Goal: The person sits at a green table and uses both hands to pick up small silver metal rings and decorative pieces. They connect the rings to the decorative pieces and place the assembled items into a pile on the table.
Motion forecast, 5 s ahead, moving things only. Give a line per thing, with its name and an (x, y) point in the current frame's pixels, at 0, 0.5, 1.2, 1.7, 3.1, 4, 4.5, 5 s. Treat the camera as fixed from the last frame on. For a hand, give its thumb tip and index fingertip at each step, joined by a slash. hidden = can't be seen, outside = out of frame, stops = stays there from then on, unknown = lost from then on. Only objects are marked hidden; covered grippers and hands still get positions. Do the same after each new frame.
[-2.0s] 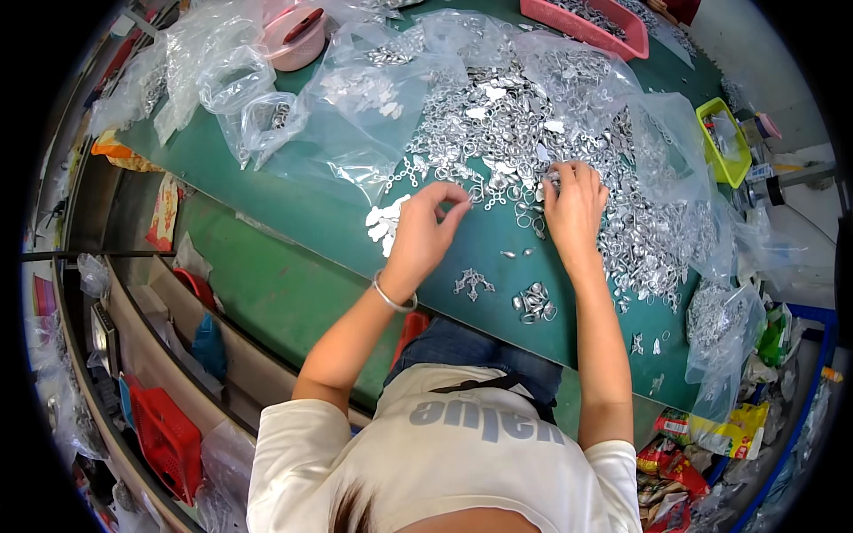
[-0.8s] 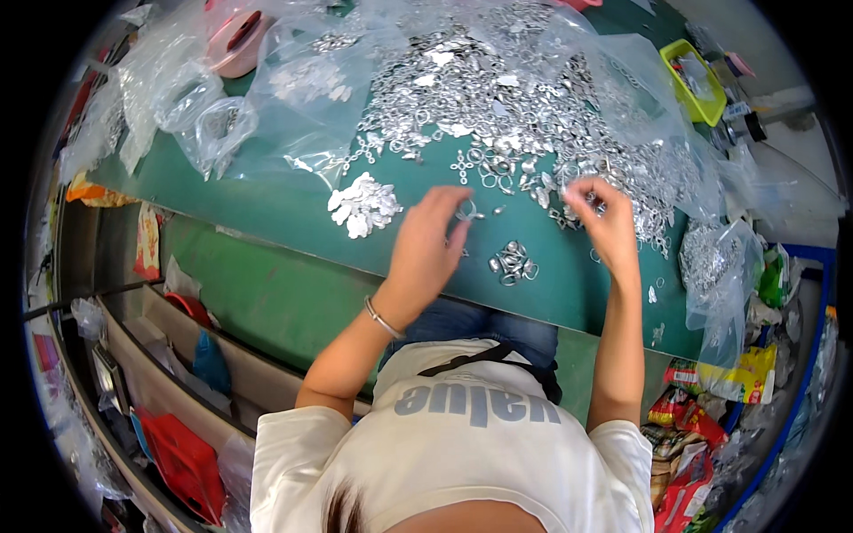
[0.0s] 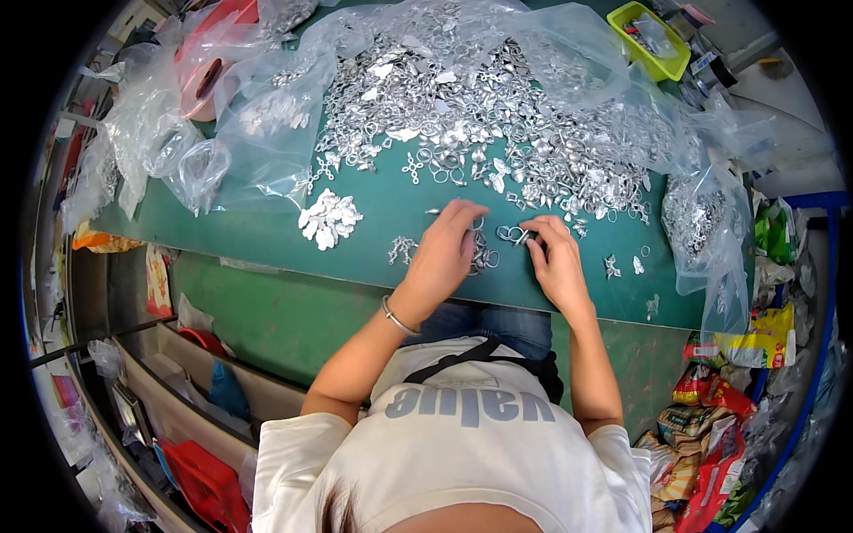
silver ring: (476, 223) (467, 218) (454, 211) (454, 211) (454, 211) (465, 224) hidden hidden
silver ring with ornament: (514, 235) (521, 234) (518, 234) (521, 236) (504, 236) (541, 253) (558, 271) (723, 312)
left hand: (470, 233)/(486, 212) (472, 237)/(485, 217) (505, 247)/(504, 235) (511, 264)/(511, 250) (489, 235)/(502, 228) (456, 216)/(462, 207) (464, 233)/(476, 216) (439, 223)/(452, 208)
right hand: (528, 240)/(524, 226) (529, 228)/(522, 227) (531, 227)/(517, 220) (535, 230)/(528, 226) (511, 248)/(517, 238) (532, 250)/(530, 243) (563, 265)/(561, 257) (733, 313)/(733, 311)

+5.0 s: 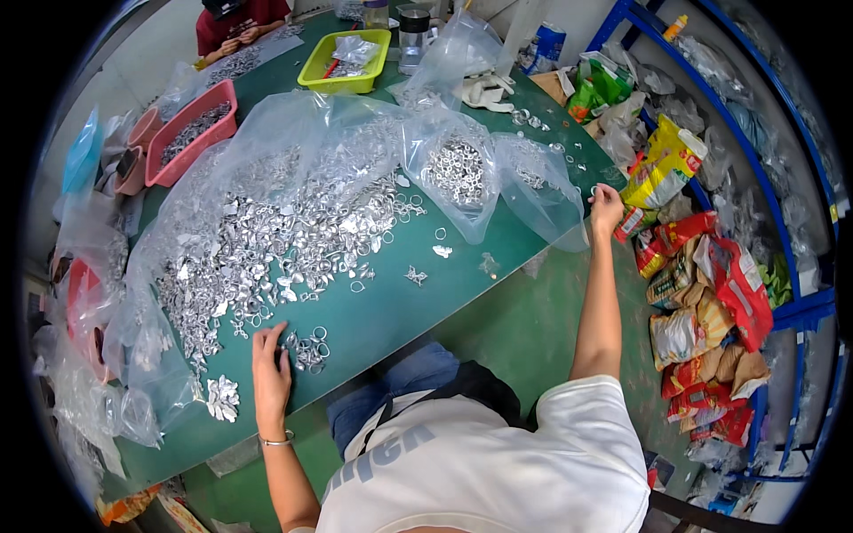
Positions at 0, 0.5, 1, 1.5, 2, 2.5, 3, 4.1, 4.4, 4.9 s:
silver ring with ornament: hidden hidden hidden hidden (330, 317) (328, 314) (286, 252) hidden hidden hidden
left hand: (287, 350)/(285, 334) (272, 340)/(268, 327) (298, 341)/(293, 328) (299, 343)/(298, 330) (300, 344)/(303, 332) (274, 326)/(273, 320) (282, 337)/(276, 313) (238, 286)/(231, 271) (265, 280)/(259, 262) (271, 272)/(263, 258)
right hand: (602, 190)/(601, 187) (615, 236)/(619, 230) (303, 296)/(297, 289) (327, 272)/(320, 258) (328, 311)/(327, 305) (336, 312)/(329, 302) (292, 262)/(293, 252) (361, 197)/(355, 189) (304, 241)/(296, 229) (316, 265)/(308, 255)

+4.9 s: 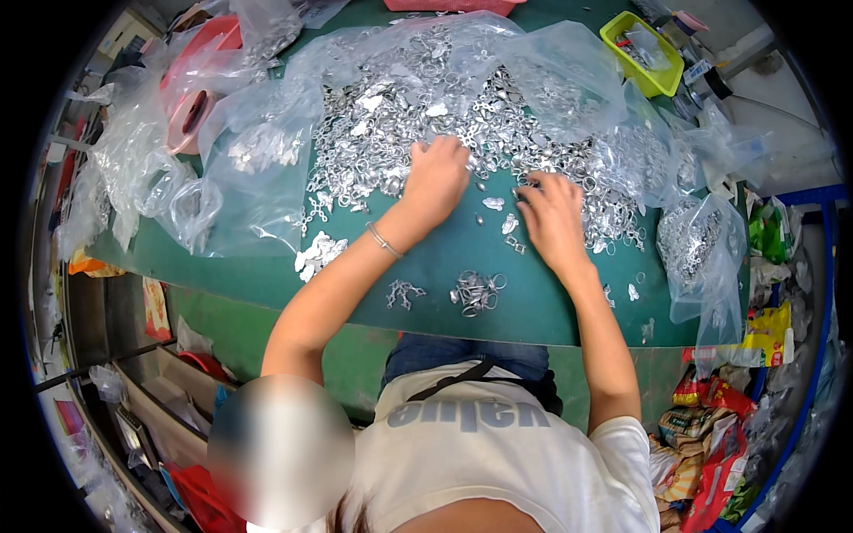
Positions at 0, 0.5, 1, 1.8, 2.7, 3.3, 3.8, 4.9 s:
left hand: (464, 174)/(468, 155) (501, 231)/(512, 218) (506, 182)/(528, 163) (538, 167)/(536, 161) (490, 184)/(505, 175) (501, 192)/(510, 185) (502, 204)/(512, 197) (491, 296)/(505, 269)
right hand: (524, 206)/(523, 192) (558, 228)/(574, 201) (559, 214)/(574, 192) (598, 182)/(601, 167) (587, 168)/(589, 157) (539, 159)/(541, 153) (562, 164)/(564, 163) (556, 197)/(563, 192)

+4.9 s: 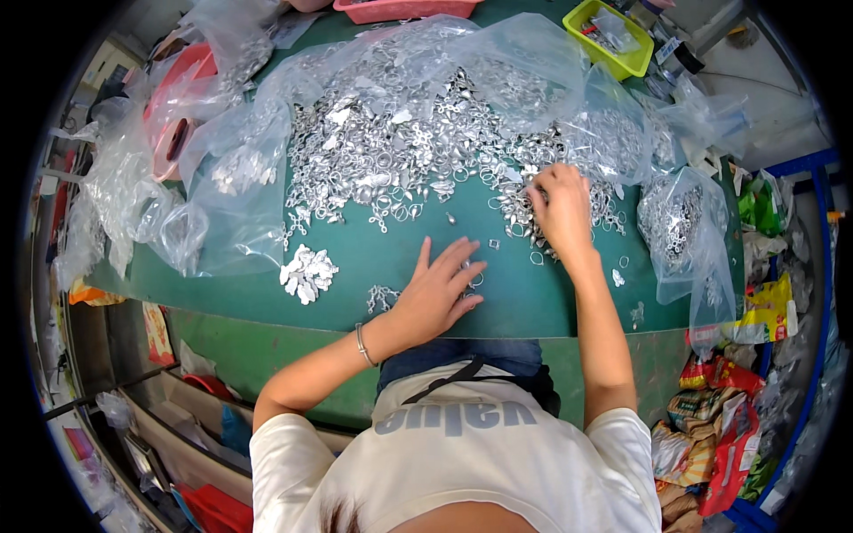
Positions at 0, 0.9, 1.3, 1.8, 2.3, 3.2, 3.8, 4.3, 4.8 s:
left hand: (472, 293)/(483, 265) (503, 244)/(522, 216) (533, 230)/(552, 203) (525, 216)/(543, 192) (504, 182)/(510, 153) (501, 168)/(507, 152) (453, 152)/(459, 143) (461, 169)/(469, 155) (458, 162)/(465, 148)
right hand: (530, 189)/(536, 184) (577, 281)/(568, 268) (744, 321)/(743, 320) (739, 300)/(738, 298) (551, 198)/(565, 176) (510, 195)/(506, 182) (552, 156)/(545, 171) (536, 149)/(539, 151) (552, 148)/(549, 139)

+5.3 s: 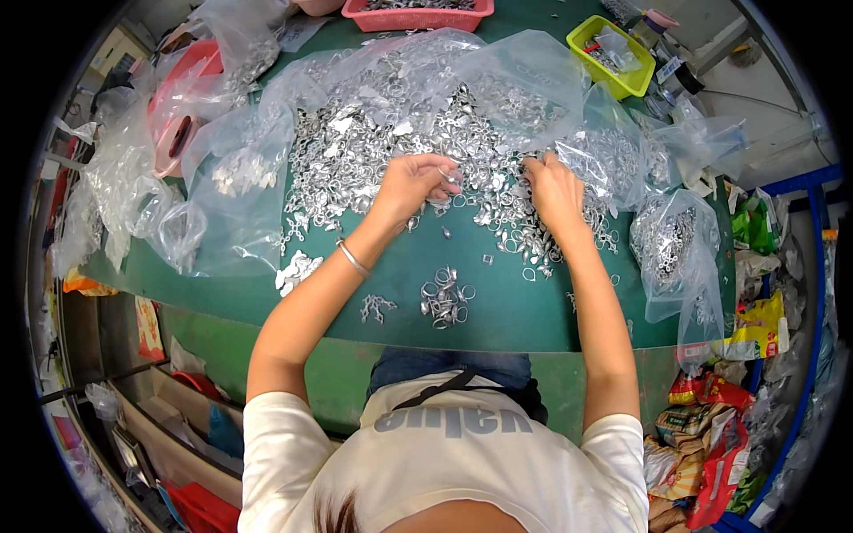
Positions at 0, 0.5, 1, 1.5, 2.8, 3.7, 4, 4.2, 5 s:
silver ring: (450, 175) (443, 204) (443, 222) (443, 233) (448, 240) hidden hidden hidden hidden
linked silver rings with ornaments: hidden hidden hidden (565, 182) (537, 198) (497, 232) (489, 238) (488, 236) (490, 243)
left hand: (445, 170)/(455, 166) (439, 211)/(458, 185) (441, 214)/(455, 206) (444, 227)/(457, 219) (451, 234)/(465, 222) (483, 230)/(484, 229) (474, 230)/(479, 224) (480, 235)/(483, 226) (469, 238)/(477, 245)
right hand: (535, 176)/(529, 166) (536, 167)/(534, 162) (524, 190)/(528, 177) (551, 183)/(553, 168) (545, 184)/(537, 189) (507, 220)/(499, 226) (501, 235)/(494, 235) (501, 234)/(495, 229) (499, 254)/(497, 243)

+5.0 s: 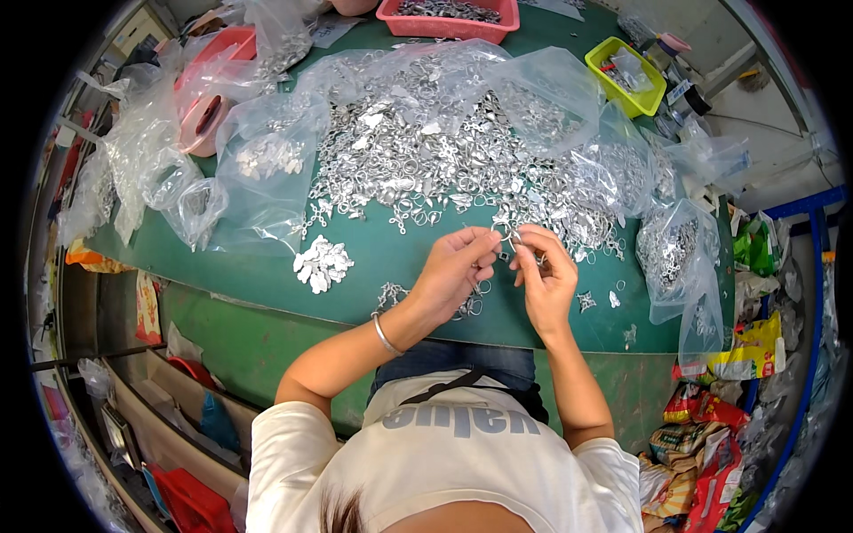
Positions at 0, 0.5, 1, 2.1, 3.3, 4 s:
linked silver rings with ornaments: (509, 239) (518, 247) (520, 285) (516, 277) (512, 304) (516, 291)
left hand: (491, 232)/(497, 240) (503, 241)/(515, 257) (508, 278)/(508, 290) (496, 268)/(500, 283) (495, 299)/(509, 303) (502, 286)/(506, 279)
right hand: (516, 250)/(516, 240) (520, 254)/(523, 251) (517, 287)/(518, 287) (519, 286)/(527, 285) (512, 306)/(516, 302) (511, 305)/(518, 302)

